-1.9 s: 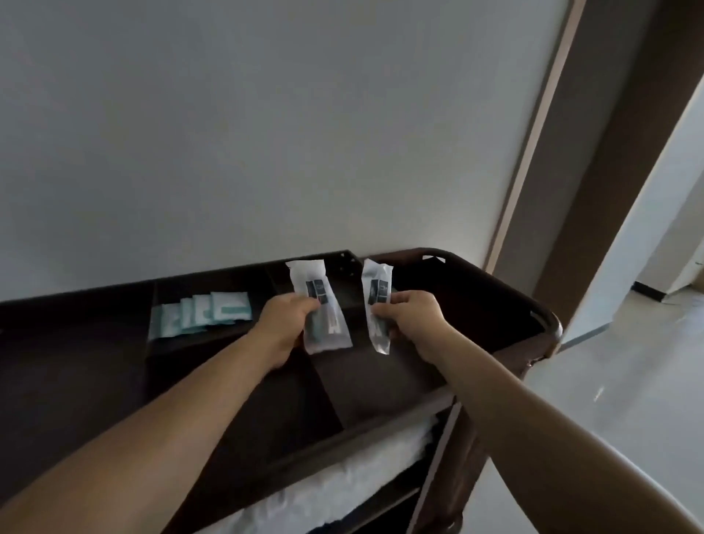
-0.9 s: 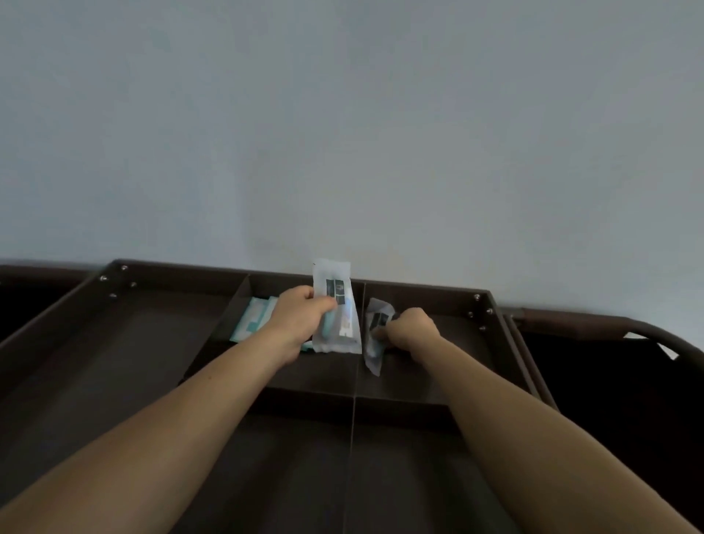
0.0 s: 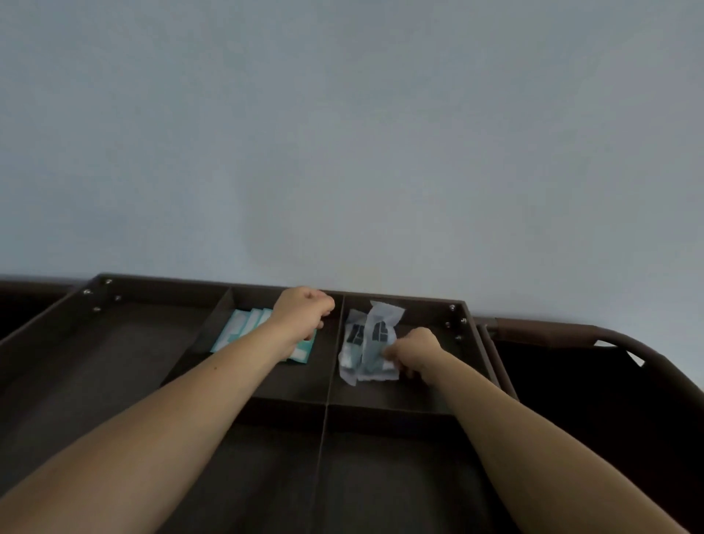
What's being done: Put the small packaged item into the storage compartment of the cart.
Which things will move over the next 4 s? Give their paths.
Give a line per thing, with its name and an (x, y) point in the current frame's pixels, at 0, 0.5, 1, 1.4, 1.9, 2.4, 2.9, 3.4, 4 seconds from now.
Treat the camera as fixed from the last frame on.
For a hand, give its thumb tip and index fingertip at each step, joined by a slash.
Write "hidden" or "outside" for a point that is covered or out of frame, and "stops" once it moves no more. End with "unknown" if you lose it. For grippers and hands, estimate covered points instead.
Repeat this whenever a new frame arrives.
translucent packet with dark label: (380, 342) (377, 355) (389, 329) stops
left hand: (326, 306)/(331, 306) (265, 327)/(266, 323) outside outside outside outside outside outside outside
right hand: (383, 356)/(393, 357) (373, 326)/(394, 308) (45, 409)/(63, 351) outside outside outside outside outside outside

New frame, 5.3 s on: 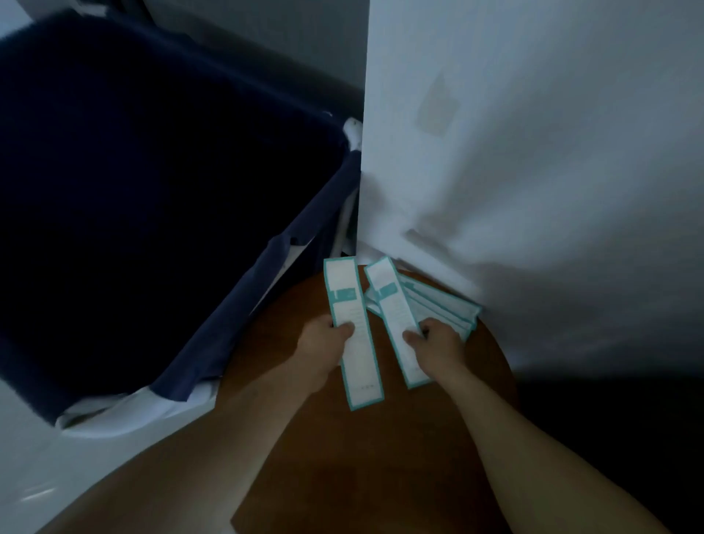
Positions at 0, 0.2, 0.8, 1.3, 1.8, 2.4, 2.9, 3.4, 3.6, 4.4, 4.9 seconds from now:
left hand: (351, 325)/(353, 323) (347, 317)/(348, 321) outside unknown

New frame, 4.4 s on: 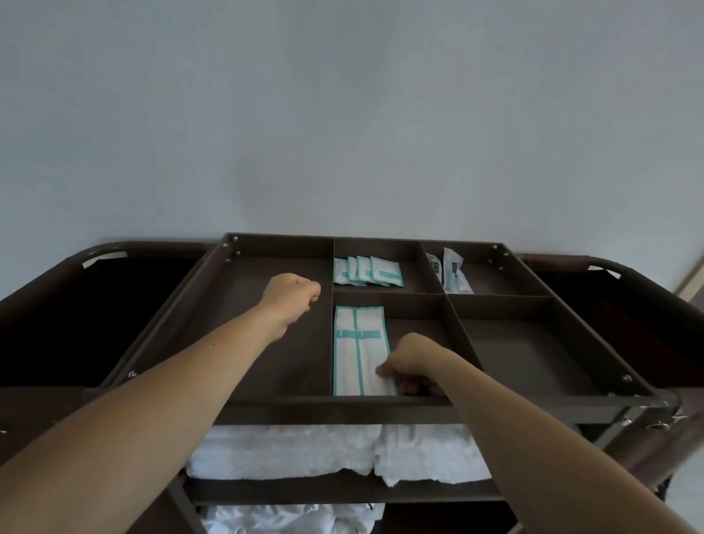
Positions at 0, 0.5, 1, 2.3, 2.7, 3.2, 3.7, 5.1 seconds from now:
long white teal-edged packet: (32, 390) (32, 390) (32, 390) (32, 390) (32, 390) (32, 390) (30, 392) outside
long white teal-edged packet: hidden hidden hidden hidden hidden (31, 373) (31, 373) outside
left hand: (312, 294)/(316, 301) (299, 304)/(298, 305) outside outside outside outside outside outside
right hand: (377, 373)/(394, 371) (340, 325)/(362, 306) (73, 403)/(105, 336) outside outside outside/(29, 369) (36, 394)/(50, 381) outside

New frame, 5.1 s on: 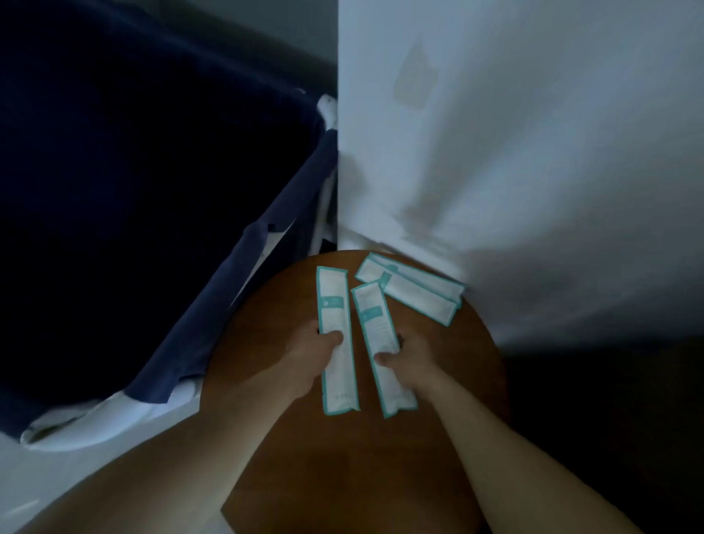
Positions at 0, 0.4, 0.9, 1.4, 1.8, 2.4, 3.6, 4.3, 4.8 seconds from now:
long white teal-edged packet: (337, 340) (373, 341) hidden hidden hidden hidden hidden hidden hidden
long white teal-edged packet: (383, 348) (456, 393) hidden hidden hidden hidden hidden hidden hidden
left hand: (340, 336)/(339, 331) (384, 333)/(384, 314) unknown
right hand: (377, 360)/(381, 345) (443, 374)/(454, 384) unknown

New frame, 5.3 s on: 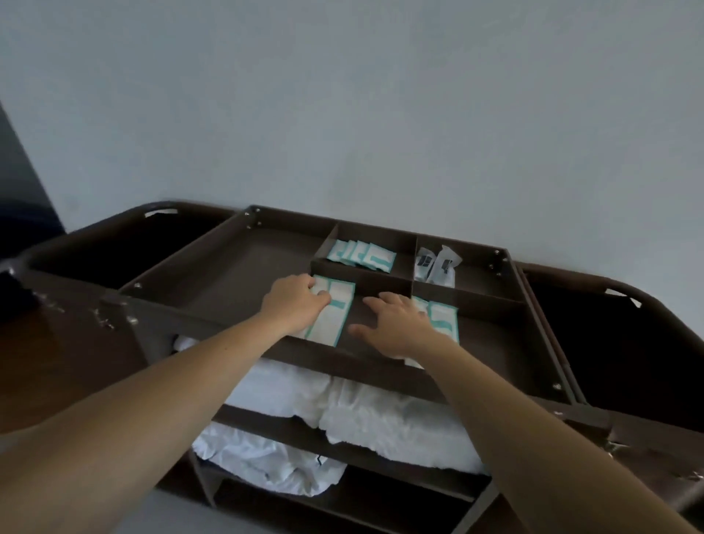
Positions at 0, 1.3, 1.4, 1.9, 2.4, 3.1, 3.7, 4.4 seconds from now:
long white teal-edged packet: hidden (120, 307) (120, 307) (120, 307) (120, 307) (116, 307) (83, 320) (72, 325)
long white teal-edged packet: hidden (129, 299) (129, 299) (129, 299) (129, 299) (129, 299) (129, 299) (116, 312)
left hand: (326, 291)/(315, 295) outside outside outside outside (74, 299)/(79, 301) (80, 308)/(80, 312) (70, 312)/(74, 311)
right hand: (349, 325)/(366, 294) outside outside outside (16, 287)/(45, 291) (110, 303)/(127, 299) (73, 317)/(81, 316) (117, 310)/(123, 308)

